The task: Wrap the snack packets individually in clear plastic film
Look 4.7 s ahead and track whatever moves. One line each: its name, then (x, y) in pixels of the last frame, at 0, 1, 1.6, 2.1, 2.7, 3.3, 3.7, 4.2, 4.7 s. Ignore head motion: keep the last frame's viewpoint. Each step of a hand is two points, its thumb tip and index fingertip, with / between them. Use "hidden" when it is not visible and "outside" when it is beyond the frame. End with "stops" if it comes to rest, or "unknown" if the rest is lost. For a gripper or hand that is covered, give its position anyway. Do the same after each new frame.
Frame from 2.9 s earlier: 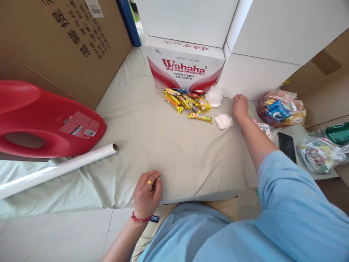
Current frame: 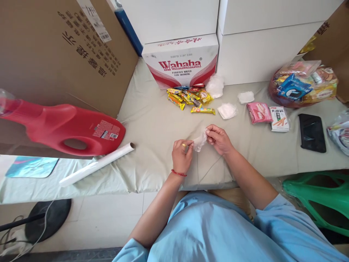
clear plastic film sheet: (200, 141) (192, 140) (191, 141) (192, 134) (198, 140) (192, 146) (189, 147) (194, 142) (193, 143)
left hand: (194, 143)/(194, 143) (191, 137)/(190, 139) (177, 135)/(174, 140) (185, 138)/(186, 142) (189, 135)/(190, 143) (172, 148)/(171, 151) (156, 145)/(150, 144) (192, 150)/(192, 148) (178, 133)/(183, 138)
right hand: (205, 131)/(207, 133) (199, 138)/(200, 136) (202, 134)/(205, 134) (196, 140)/(196, 135) (203, 135)/(203, 135) (213, 123)/(217, 125) (214, 125)/(218, 126) (215, 124)/(219, 125) (203, 130)/(203, 126)

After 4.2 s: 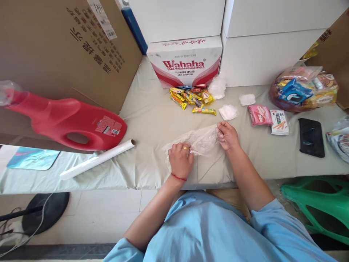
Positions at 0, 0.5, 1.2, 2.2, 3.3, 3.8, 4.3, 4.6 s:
clear plastic film sheet: (194, 142) (194, 142) (191, 140) (182, 150) (182, 154) stops
left hand: (192, 149)/(192, 148) (179, 132)/(184, 137) (169, 131)/(173, 141) (174, 149)/(172, 138) (167, 149)/(167, 138) stops
right hand: (216, 125)/(219, 126) (204, 130)/(204, 127) (204, 133)/(208, 127) (215, 142)/(218, 142) (205, 142)/(201, 134) (210, 100)/(208, 95) (215, 100)/(212, 96) (212, 104)/(208, 95)

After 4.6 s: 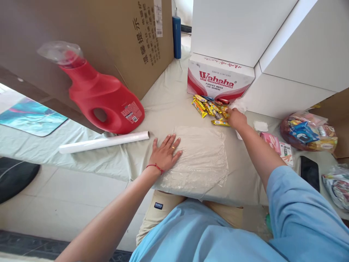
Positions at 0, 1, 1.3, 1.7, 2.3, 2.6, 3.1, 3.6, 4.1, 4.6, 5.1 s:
red and cream snack packets: (221, 104) (221, 106) (195, 148) (198, 153) (191, 150) (198, 153) (197, 152) (195, 154) (195, 155) (194, 151) (195, 150)
right hand: (229, 120)/(227, 111) (220, 106)/(217, 105) (202, 148)/(196, 147) (208, 154)/(197, 144) (191, 154)/(195, 143) (201, 157)/(198, 147) (202, 151)/(200, 143) (194, 151)/(193, 144) (196, 161)/(191, 149) (196, 157)/(193, 145) (194, 157)/(195, 145)

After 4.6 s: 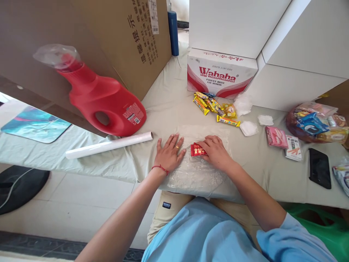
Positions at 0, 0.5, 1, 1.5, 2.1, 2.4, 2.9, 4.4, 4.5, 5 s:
clear plastic film sheet: (197, 159) (197, 159) (197, 159) (197, 159) (196, 144) (199, 143) (197, 144) (192, 141) (192, 142) (195, 145)
left hand: (184, 150)/(184, 138) (184, 150)/(184, 138) (182, 149)/(183, 138) (176, 149)/(179, 140) (178, 165)/(179, 155) (172, 149)/(174, 151) (162, 142)/(161, 139) (198, 150)/(202, 146) (197, 149)/(202, 146) (187, 149)/(193, 150)
right hand: (200, 155)/(197, 144) (199, 156)/(199, 144) (200, 157)/(196, 144) (214, 181)/(211, 176) (213, 146)/(212, 149) (216, 145)/(211, 146) (216, 143)/(215, 145) (203, 143)/(198, 144) (202, 144)/(197, 143) (197, 151)/(190, 151)

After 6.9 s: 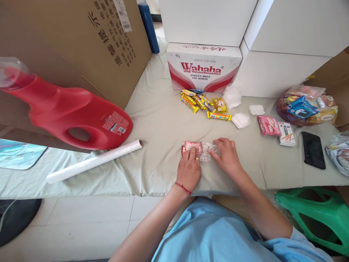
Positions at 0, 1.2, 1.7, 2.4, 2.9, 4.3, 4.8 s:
clear plastic film sheet: (200, 151) (199, 144) (259, 139) (251, 136) stops
red and cream snack packets: (192, 150) (199, 144) (259, 139) (251, 136) stops
clear plastic film sheet: hidden hidden hidden hidden (234, 100) (193, 145) (195, 139)
folded clear plastic film piece: hidden hidden hidden hidden (233, 97) (215, 130) (189, 120)
left hand: (196, 162)/(200, 147) (189, 180)/(194, 176) (173, 157)/(177, 155) (192, 136)/(196, 134) (188, 136)/(193, 130) (193, 134)/(196, 137) (191, 135)/(194, 141)
right hand: (211, 150)/(211, 146) (207, 143)/(204, 141) (265, 131)/(259, 130) (254, 108)/(256, 108) (243, 99)/(245, 98) (226, 126)/(233, 132) (203, 137)/(205, 134)

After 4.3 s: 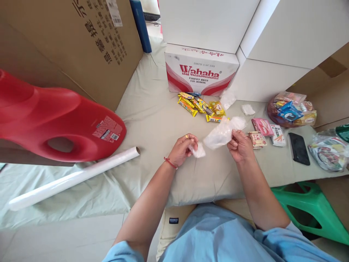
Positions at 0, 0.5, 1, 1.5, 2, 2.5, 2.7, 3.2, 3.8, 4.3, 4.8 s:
clear plastic film sheet: (197, 150) (200, 144) (196, 138) (200, 138) (206, 137) (204, 134) (204, 138) (204, 137) (209, 141) (207, 143) (205, 142)
folded clear plastic film piece: (220, 134) (195, 125) (240, 108) (245, 111) stops
left hand: (197, 139)/(199, 141) (197, 141)/(198, 146) (197, 139)/(194, 145) (202, 145)/(200, 140) (201, 140)/(199, 141) (193, 135)/(187, 137) (192, 136)/(186, 138) (188, 135)/(182, 136) (190, 136)/(184, 138) (193, 142)/(193, 134) (187, 129)/(185, 136)
right hand: (230, 130)/(235, 135) (209, 142)/(208, 138) (246, 118)/(249, 117) (201, 148)/(202, 147) (208, 146)/(208, 147) (216, 146)/(218, 147) (220, 145)/(221, 147) (222, 140)/(222, 142) (231, 151)/(231, 148) (216, 136)/(219, 138) unknown

